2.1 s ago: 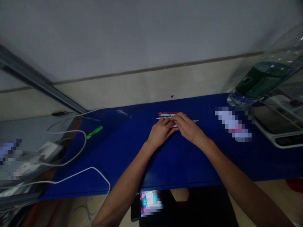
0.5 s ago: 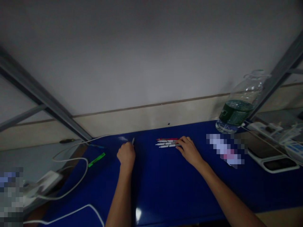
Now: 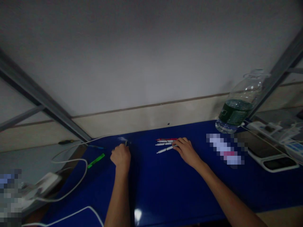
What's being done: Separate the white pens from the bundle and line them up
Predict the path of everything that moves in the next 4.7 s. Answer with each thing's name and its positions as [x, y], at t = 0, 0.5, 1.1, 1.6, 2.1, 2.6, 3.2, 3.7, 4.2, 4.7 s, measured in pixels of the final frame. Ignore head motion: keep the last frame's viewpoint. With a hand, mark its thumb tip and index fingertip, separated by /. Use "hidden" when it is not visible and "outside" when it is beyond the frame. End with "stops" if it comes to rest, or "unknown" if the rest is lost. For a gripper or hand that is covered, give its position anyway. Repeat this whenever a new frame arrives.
white pen with grey grip: [126, 144] [124, 154] stops
white pen with grey grip: [167, 149] [169, 147] [169, 149] [169, 149] [170, 150] [169, 150] [168, 151] [169, 148] [158, 147] [167, 148]
left hand: [128, 146]/[125, 149] [166, 152]/[168, 148] [167, 149]/[167, 149] [169, 151]/[168, 150] [170, 151]/[170, 149] [170, 151]/[169, 149] [171, 152]/[170, 152] [169, 149]/[162, 154] [164, 144]/[158, 151] [170, 151]/[162, 157]
right hand: [175, 147]/[172, 146] [172, 149]/[168, 147] [172, 149]/[170, 148] [172, 148]/[172, 145] [171, 147]/[171, 145] [171, 149]/[170, 147] [172, 148]/[172, 150] [174, 147]/[173, 145] [175, 148]/[172, 146] [171, 147]/[173, 153]

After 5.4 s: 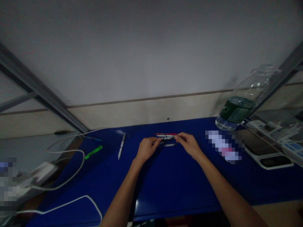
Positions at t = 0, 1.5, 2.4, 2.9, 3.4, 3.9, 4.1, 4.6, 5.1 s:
left hand: [161, 138]/[158, 147] [160, 137]/[162, 141] stops

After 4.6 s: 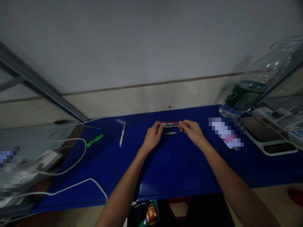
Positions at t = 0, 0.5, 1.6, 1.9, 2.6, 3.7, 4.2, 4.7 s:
grey pen grip section: [171, 133] [171, 133] [171, 133] [171, 133] [174, 132] [178, 126] hidden hidden
left hand: [163, 125]/[163, 130] [164, 126]/[164, 129] [171, 134]/[170, 133] [169, 132]/[169, 130] [168, 132]/[168, 128] [170, 132]/[171, 128] [173, 136]/[171, 132] [173, 135]/[172, 132]
right hand: [179, 122]/[179, 128] [180, 122]/[180, 129] [177, 125]/[174, 135] [176, 129]/[176, 128] [173, 133]/[174, 133] [176, 126]/[176, 125] [171, 131]/[174, 135] [173, 129]/[175, 135]

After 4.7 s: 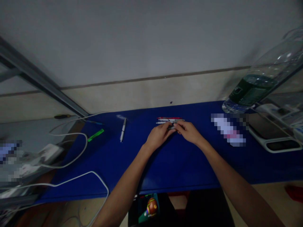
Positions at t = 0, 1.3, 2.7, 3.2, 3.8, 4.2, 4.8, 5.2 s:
white pen with grey grip: [171, 127] [172, 126] [165, 120] [179, 124] [184, 122] [185, 121] [188, 121] [189, 122]
left hand: [174, 131]/[173, 128] [174, 129]/[172, 129] [159, 115]/[160, 116] [176, 131]/[175, 135] [180, 135]/[173, 140] [180, 133]/[175, 139] [178, 127]/[178, 140] [166, 125]/[163, 131]
right hand: [174, 125]/[176, 131] [174, 126]/[174, 128] [175, 124]/[173, 122] [189, 112]/[186, 113] [187, 113]/[184, 118] [189, 111]/[186, 115] [201, 108]/[195, 117] [205, 109]/[203, 119]

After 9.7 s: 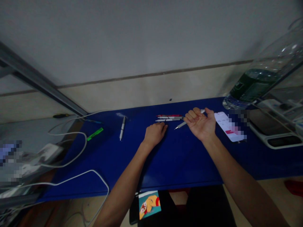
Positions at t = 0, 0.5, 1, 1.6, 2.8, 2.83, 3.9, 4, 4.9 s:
white pen with grey grip: [189, 120] [190, 119] [189, 120] [200, 114] [176, 116] [177, 117] [143, 120] [142, 120] [137, 125]
left hand: [167, 126]/[164, 129] [168, 126]/[164, 129] [168, 126]/[164, 129] [168, 126]/[164, 129] [165, 117]/[168, 119] [165, 118]/[168, 119] [143, 121]/[141, 121] [142, 121]/[140, 121] [134, 121]/[135, 122]
right hand: [205, 106]/[202, 117] [206, 105]/[202, 117] [204, 105]/[202, 117] [216, 103]/[202, 116] [186, 112]/[187, 111] [187, 111]/[189, 110] [179, 122]/[175, 118] [179, 122]/[176, 119] [179, 120]/[178, 121]

